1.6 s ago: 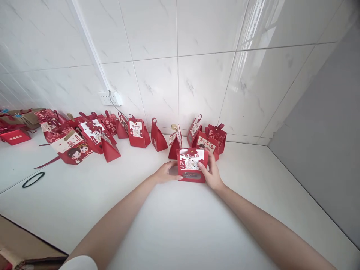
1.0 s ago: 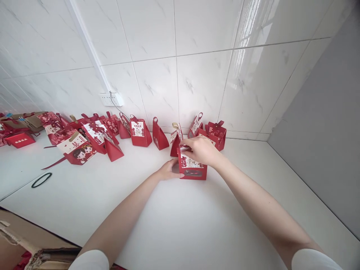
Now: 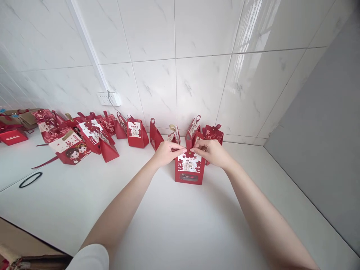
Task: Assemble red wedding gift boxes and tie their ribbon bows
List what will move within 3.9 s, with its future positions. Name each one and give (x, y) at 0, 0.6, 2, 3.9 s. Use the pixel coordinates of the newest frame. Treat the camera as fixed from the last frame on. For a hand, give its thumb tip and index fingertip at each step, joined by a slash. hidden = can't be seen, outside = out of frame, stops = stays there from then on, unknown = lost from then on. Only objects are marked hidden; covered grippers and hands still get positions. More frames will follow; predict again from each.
red gift box with white illustrated card and window: (190, 168) (191, 168) (191, 170) (185, 153)
left hand: (187, 152)/(188, 150) (187, 150)/(188, 152) (193, 156)/(189, 158) (176, 152)/(177, 145)

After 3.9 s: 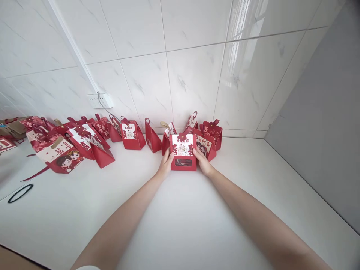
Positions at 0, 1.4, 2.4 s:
left hand: (174, 152)/(174, 144) (179, 164)/(180, 153) (180, 160)/(180, 149)

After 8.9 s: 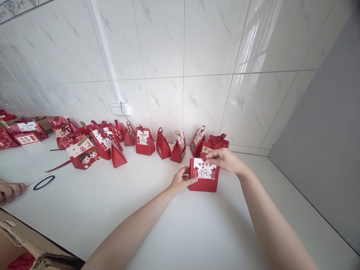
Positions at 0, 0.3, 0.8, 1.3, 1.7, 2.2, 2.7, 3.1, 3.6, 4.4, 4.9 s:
red gift box with white illustrated card and window: (204, 175) (205, 176) (197, 184) (194, 181) (193, 181) (193, 181) (195, 185) (196, 186) (197, 180) (196, 183) (195, 183)
left hand: (198, 180)/(194, 170) (198, 179)/(193, 157) (198, 166)/(189, 170) (196, 162)/(189, 166) (197, 161)/(189, 167) (194, 166)/(192, 167) (194, 168)/(191, 169) (196, 169)/(195, 168) (193, 167)/(194, 165) (196, 167)/(194, 167) (192, 167)/(190, 167)
right hand: (206, 162)/(206, 162) (208, 160)/(208, 163) (199, 166)/(199, 168) (198, 163)/(196, 166) (199, 165)/(197, 167) (199, 166)/(200, 167) (200, 168)/(199, 169) (201, 169)/(200, 169) (204, 165)/(203, 165) (201, 167)/(206, 170) (204, 168)/(199, 168)

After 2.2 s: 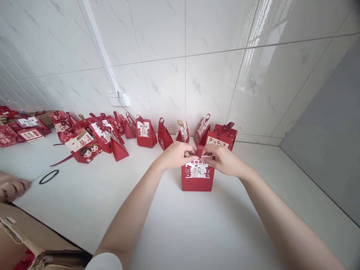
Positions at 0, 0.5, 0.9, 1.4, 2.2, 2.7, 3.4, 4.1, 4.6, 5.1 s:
left hand: (199, 158)/(195, 160) (199, 160)/(195, 161) (200, 161)/(199, 160) (197, 159)/(198, 157) (200, 159)/(198, 160) (196, 160)/(194, 159) (198, 160)/(195, 160) (206, 163)/(199, 161) (203, 163)/(203, 162) (208, 161)/(206, 157)
right hand: (203, 158)/(205, 159) (205, 160)/(204, 161) (206, 162)/(205, 161) (209, 157)/(208, 157) (206, 159)/(212, 163) (210, 160)/(204, 160) (209, 160)/(209, 162) (210, 160)/(209, 163) (209, 163)/(209, 164) (215, 159)/(207, 161)

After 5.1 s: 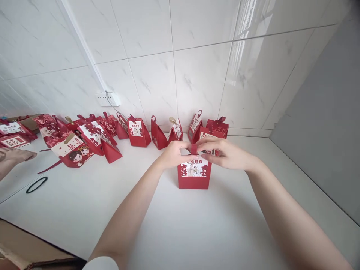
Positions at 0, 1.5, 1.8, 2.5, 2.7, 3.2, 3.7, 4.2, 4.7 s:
red gift box with white illustrated card and window: (194, 172) (204, 170) (204, 170) (204, 168) (207, 159) (205, 160) (195, 151) stops
left hand: (199, 159)/(197, 155) (197, 153)/(203, 156) (198, 154)/(201, 155) (206, 156)/(204, 151) (200, 149)/(197, 138) (201, 166)/(198, 151) (189, 154)/(187, 146) (186, 156)/(183, 149) (186, 163)/(188, 155)

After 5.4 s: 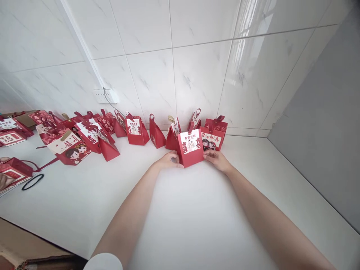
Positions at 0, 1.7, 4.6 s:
right hand: (203, 156)/(202, 155) (190, 183)/(185, 172) (186, 181)/(182, 173)

